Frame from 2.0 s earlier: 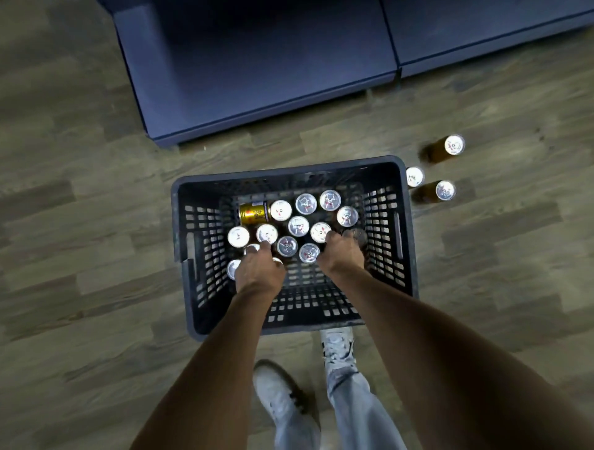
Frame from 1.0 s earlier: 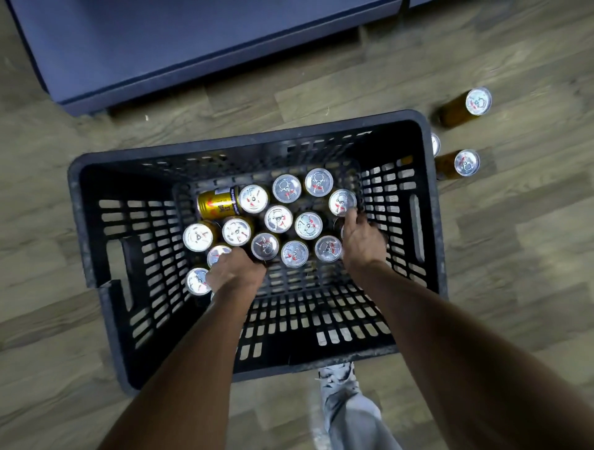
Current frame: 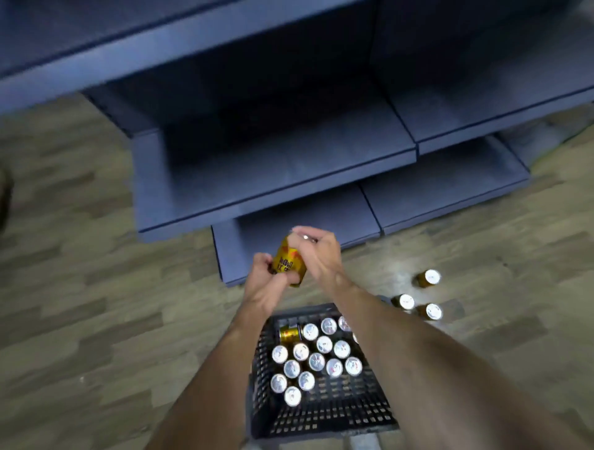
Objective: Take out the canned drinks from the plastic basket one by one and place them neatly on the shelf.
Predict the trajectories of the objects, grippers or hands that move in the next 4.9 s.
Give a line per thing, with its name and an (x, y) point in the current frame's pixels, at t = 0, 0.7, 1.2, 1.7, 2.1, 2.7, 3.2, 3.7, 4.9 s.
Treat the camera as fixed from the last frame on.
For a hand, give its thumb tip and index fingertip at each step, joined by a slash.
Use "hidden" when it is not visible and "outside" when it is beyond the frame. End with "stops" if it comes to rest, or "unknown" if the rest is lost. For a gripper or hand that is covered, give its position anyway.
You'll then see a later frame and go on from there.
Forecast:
gold drink can: (291, 259) outside outside outside outside outside outside outside outside
left hand: (302, 281)/(280, 264) outside outside outside outside outside outside outside (286, 372)/(274, 353)
right hand: (285, 240)/(288, 235) outside outside outside outside outside outside outside (344, 367)/(349, 350)

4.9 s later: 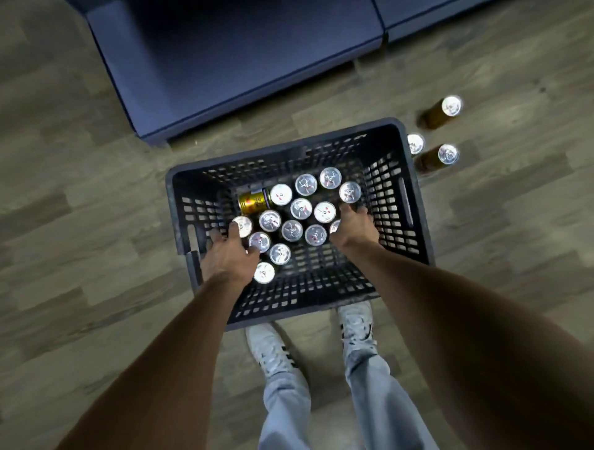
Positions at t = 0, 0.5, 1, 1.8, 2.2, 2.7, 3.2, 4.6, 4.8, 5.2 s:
gold drink can: (335, 228) (335, 228) (334, 231) outside hidden hidden hidden hidden hidden hidden
left hand: (254, 243)/(234, 221) (269, 235)/(245, 210) (283, 241)/(270, 220) (314, 69)/(306, 21) unknown
right hand: (337, 232)/(343, 211) (339, 225)/(343, 207) (338, 240)/(342, 221) outside unknown

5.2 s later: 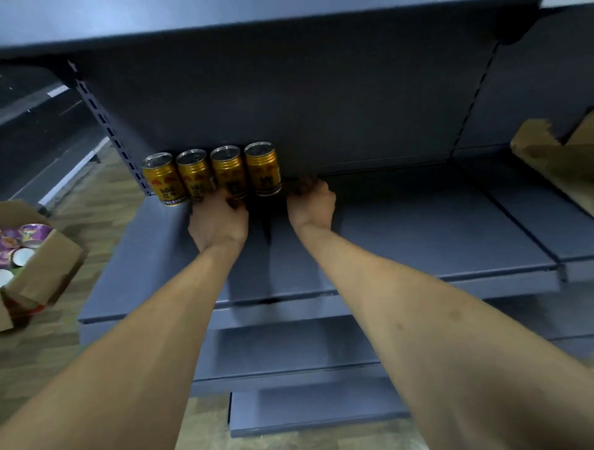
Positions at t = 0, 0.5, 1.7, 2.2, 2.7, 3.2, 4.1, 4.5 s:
left hand: (236, 201)/(236, 204) (263, 273)/(269, 273) outside outside outside outside outside (402, 425)/outside
right hand: (300, 191)/(296, 187) (344, 268)/(339, 251) outside outside outside outside outside outside/(427, 424)

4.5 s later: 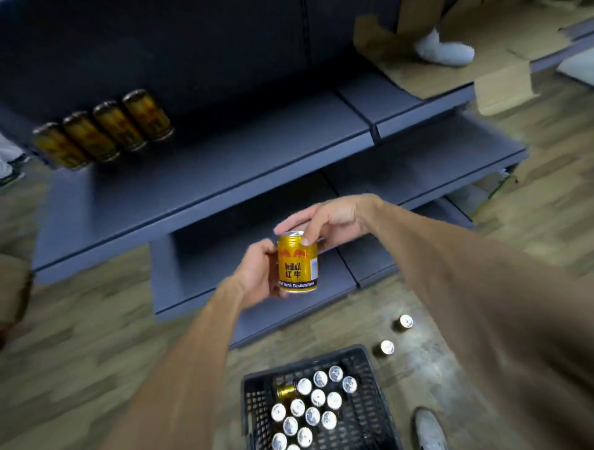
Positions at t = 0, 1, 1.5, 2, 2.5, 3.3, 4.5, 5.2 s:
gold drink can: (298, 263) (198, 148) (189, 121) (175, 107) (173, 103) (172, 109) stops
left hand: (273, 247)/(299, 258) (190, 170)/(179, 153) (169, 135)/(169, 127) (144, 124)/(140, 130) (146, 112)/(139, 122) (177, 136)/(184, 140) (377, 297)/(370, 283) (374, 316)/(368, 309)
right hand: (305, 248)/(277, 235) (170, 108)/(177, 115) (153, 92)/(177, 93) (157, 86)/(165, 88) (156, 80)/(163, 80) (212, 108)/(208, 126) (414, 302)/(417, 298) (386, 337)/(390, 332)

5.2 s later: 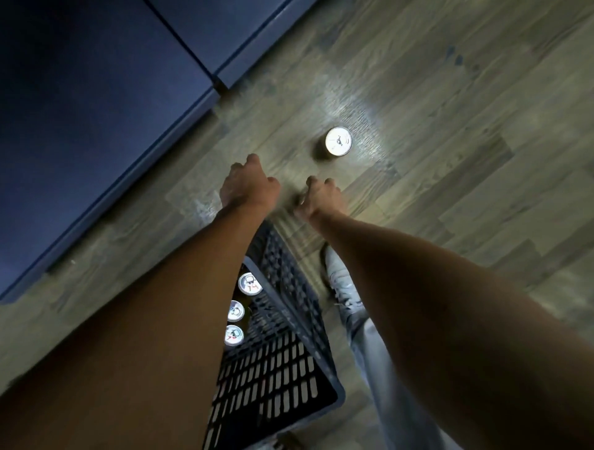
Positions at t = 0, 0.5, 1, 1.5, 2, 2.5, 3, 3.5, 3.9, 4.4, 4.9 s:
gold drink can: (300, 204) (300, 204) (289, 188) (267, 157) hidden hidden hidden hidden hidden hidden hidden
left hand: (267, 175)/(253, 158) (258, 180)/(238, 159) (268, 185)/(250, 169) (226, 164)/(226, 130) unknown
right hand: (303, 202)/(310, 187) (312, 203)/(312, 190) (301, 215)/(301, 197) (262, 148)/(264, 125) unknown

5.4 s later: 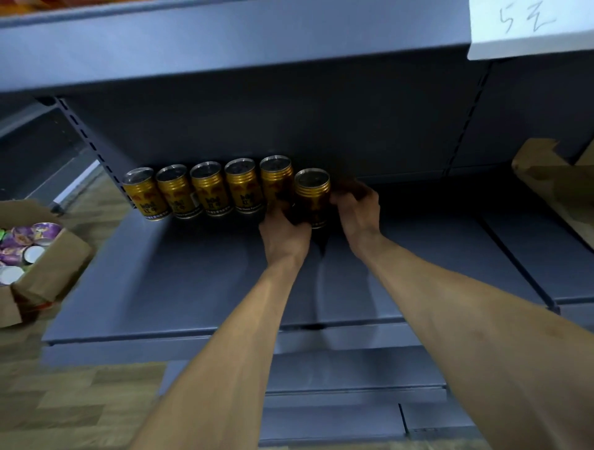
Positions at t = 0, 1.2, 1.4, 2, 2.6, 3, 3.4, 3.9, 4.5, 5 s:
gold drink can: (312, 197) (308, 179) (308, 179) hidden hidden hidden hidden hidden hidden hidden
left hand: (301, 218)/(296, 204) (266, 227)/(225, 194) (277, 251)/(250, 219) outside outside/(467, 449) outside outside outside outside outside
right hand: (330, 196)/(325, 190) (327, 216)/(325, 194) (344, 244)/(352, 218) (484, 427)/(481, 409) outside outside outside outside outside outside

